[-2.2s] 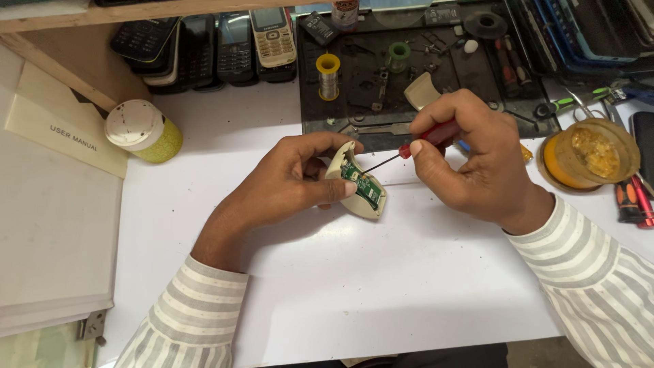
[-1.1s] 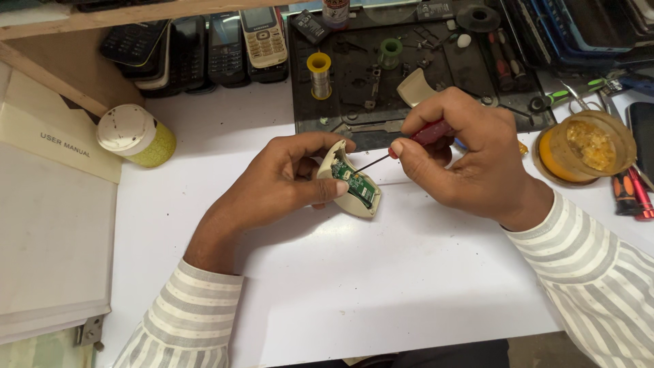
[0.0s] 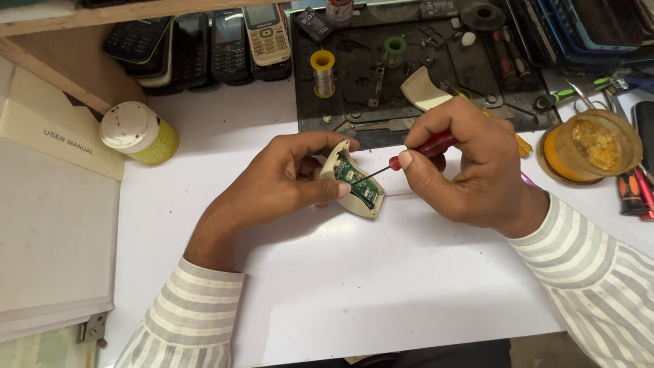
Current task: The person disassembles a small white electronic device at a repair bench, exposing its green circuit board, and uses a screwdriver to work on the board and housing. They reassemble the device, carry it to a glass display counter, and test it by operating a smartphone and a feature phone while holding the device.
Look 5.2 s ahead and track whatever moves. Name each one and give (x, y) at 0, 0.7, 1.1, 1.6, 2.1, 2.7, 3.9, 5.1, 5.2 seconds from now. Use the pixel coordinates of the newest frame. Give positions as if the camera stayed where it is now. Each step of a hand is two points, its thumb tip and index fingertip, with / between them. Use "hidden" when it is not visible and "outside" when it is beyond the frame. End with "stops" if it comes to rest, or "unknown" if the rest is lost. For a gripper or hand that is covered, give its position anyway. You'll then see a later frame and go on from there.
white device body with green circuit board: (354, 183) (354, 181) (354, 180) (352, 183) (348, 186) (348, 187) (309, 168) (318, 173) (317, 172)
red-handled screwdriver: (412, 154) (409, 153) (412, 148) (476, 70) (455, 114) stops
purple precision screwdriver: (527, 179) (527, 179) (527, 179) (527, 179) (490, 168) (460, 148) (360, 178) (359, 187) (359, 187)
left hand: (349, 191)/(359, 148) (349, 189)/(357, 149) (349, 193)/(356, 152) (344, 197)/(352, 161) (340, 200)/(348, 166) (341, 197)/(345, 157) (303, 119)/(328, 150) (326, 135)/(332, 165) (326, 135)/(331, 165)
right hand: (408, 153)/(421, 144) (397, 157)/(413, 149) (409, 145)/(420, 141) (476, 74)/(483, 62) (475, 134)/(493, 133) (457, 109)/(474, 110) (365, 185)/(358, 171) (359, 194)/(361, 186) (358, 194)/(359, 188)

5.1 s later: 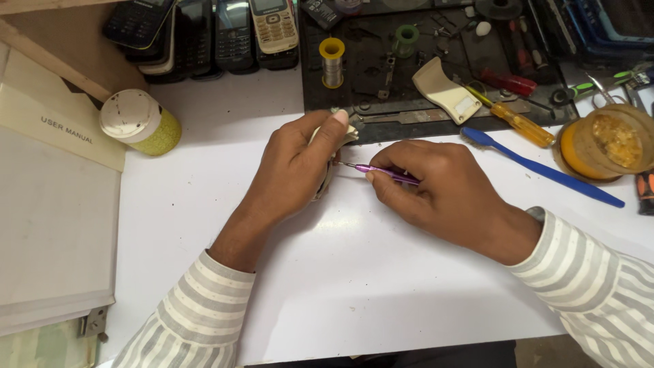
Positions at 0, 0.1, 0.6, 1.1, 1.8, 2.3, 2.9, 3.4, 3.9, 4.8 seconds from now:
white device body with green circuit board: (329, 156) (329, 155) (328, 156) (329, 156) (332, 158) (333, 157) (330, 147) (345, 159) (344, 160) (362, 128)
purple precision screwdriver: (382, 172) (381, 173) (386, 170) (387, 168) (390, 170) (389, 172) (402, 160) (386, 187) (379, 186) (396, 112)
left hand: (340, 112)/(345, 148) (339, 113)/(343, 148) (335, 107)/(343, 147) (336, 107)/(344, 146) (343, 114)/(351, 138) (345, 116)/(353, 140) (310, 86)/(357, 122) (328, 92)/(380, 132) (334, 93)/(378, 138) (340, 104)/(355, 69)
right hand: (375, 181)/(377, 171) (373, 181)/(374, 174) (379, 177)/(379, 166) (377, 174)/(377, 163) (377, 177)/(378, 169) (376, 178)/(375, 177) (385, 172)/(391, 157) (388, 194)/(361, 159) (388, 194)/(356, 160) (398, 140)/(380, 124)

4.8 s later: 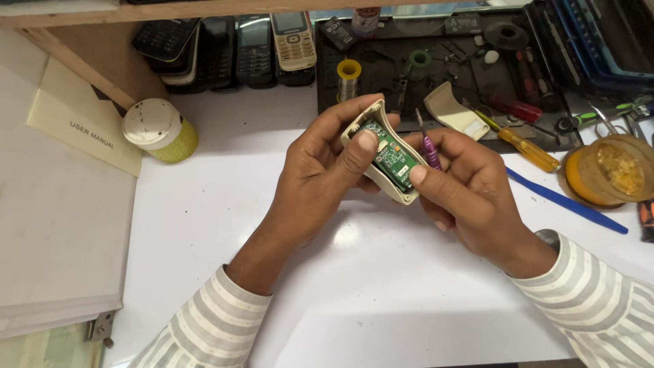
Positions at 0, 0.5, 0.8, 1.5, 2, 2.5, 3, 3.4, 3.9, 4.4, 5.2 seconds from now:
white device body with green circuit board: (386, 155) (374, 165) (372, 170) (371, 171) (378, 168) (375, 172) (375, 173) (376, 171) (377, 166) stops
purple precision screwdriver: (430, 150) (429, 168) (427, 176) (425, 179) (424, 164) (424, 172) (425, 177) (423, 172) (420, 158) stops
left hand: (368, 133)/(381, 99) (367, 170)/(383, 116) (370, 170)/(384, 124) (365, 173)/(383, 128) (351, 176)/(385, 112) (357, 173)/(387, 121) (360, 173)/(388, 128) (364, 168)/(390, 121) (368, 156)/(382, 112) (373, 179)/(378, 119) (372, 180)/(377, 122)
right hand: (421, 169)/(402, 151) (405, 187)/(402, 146) (402, 194)/(401, 150) (398, 199)/(400, 154) (412, 188)/(402, 152) (408, 193)/(404, 156) (406, 197)/(403, 157) (408, 194)/(404, 156) (429, 174)/(405, 152) (421, 179)/(400, 151) (420, 192)/(402, 154)

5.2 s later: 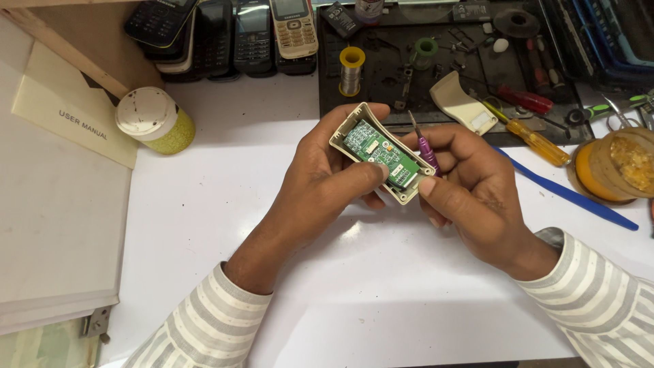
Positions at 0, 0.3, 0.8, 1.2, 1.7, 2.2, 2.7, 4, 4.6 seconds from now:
white device body with green circuit board: (379, 153) (380, 153) (382, 154) (385, 160) (386, 162) (387, 162) (389, 162) (383, 161) (388, 164)
left hand: (378, 172)/(382, 111) (379, 172)/(383, 113) (365, 177)/(387, 108) (370, 189)/(395, 108) (371, 192)/(397, 104) (371, 190)/(395, 103) (369, 174)/(392, 106) (366, 174)/(380, 109) (362, 156)/(373, 110)
right hand: (427, 184)/(409, 145) (428, 184)/(409, 147) (430, 181)/(410, 145) (419, 171)/(409, 140) (415, 171)/(401, 142) (416, 171)/(402, 148) (433, 161)/(407, 153) (427, 157)/(399, 160) (426, 156)/(398, 161)

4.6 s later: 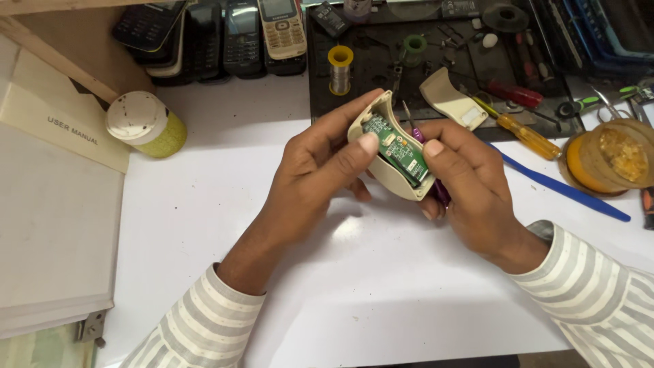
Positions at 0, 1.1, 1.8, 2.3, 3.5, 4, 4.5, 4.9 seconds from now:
white device body with green circuit board: (393, 151) (345, 138) (332, 134) (313, 129) (386, 145) (387, 143) (388, 142) (404, 153)
curved white plastic cover: (452, 100) (452, 100) (459, 98) (458, 93) (421, 140) (420, 142) (414, 141) (421, 155)
purple precision screwdriver: (421, 141) (391, 171) (452, 147) stops
left hand: (368, 143)/(377, 96) (329, 97)/(351, 92) (290, 94)/(343, 83) (268, 94)/(317, 84) (379, 146)/(382, 110) (388, 154)/(387, 108) (405, 170)/(390, 92) (403, 191)/(419, 116)
right hand: (433, 142)/(403, 148) (393, 181)/(383, 163) (452, 118)/(475, 89) (452, 111)/(469, 79) (415, 166)/(408, 119) (415, 168)/(410, 120) (399, 173)/(405, 119) (408, 177)/(412, 97)

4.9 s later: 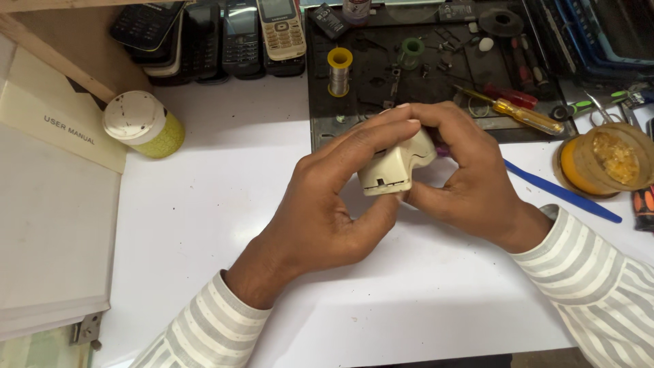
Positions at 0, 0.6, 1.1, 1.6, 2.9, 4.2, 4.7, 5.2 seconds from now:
white device body with green circuit board: (393, 163) (403, 155) (396, 161) (384, 180) (385, 150) (393, 155) (388, 139) (386, 106)
curved white plastic cover: (408, 172) (415, 170) (408, 179) (391, 193) (411, 146) (416, 149) (407, 130) (403, 87)
left hand: (393, 198)/(407, 131) (413, 209)/(403, 132) (396, 183)/(387, 137) (344, 132)/(383, 157) (417, 191)/(395, 121) (409, 175)/(401, 118) (395, 147)/(390, 103) (389, 107)/(381, 67)
right hand: (398, 184)/(400, 111) (406, 178)/(414, 114) (391, 193)/(408, 131) (376, 235)/(389, 145) (437, 152)/(409, 115) (423, 160)/(409, 115) (399, 154)/(386, 116) (401, 118)/(392, 89)

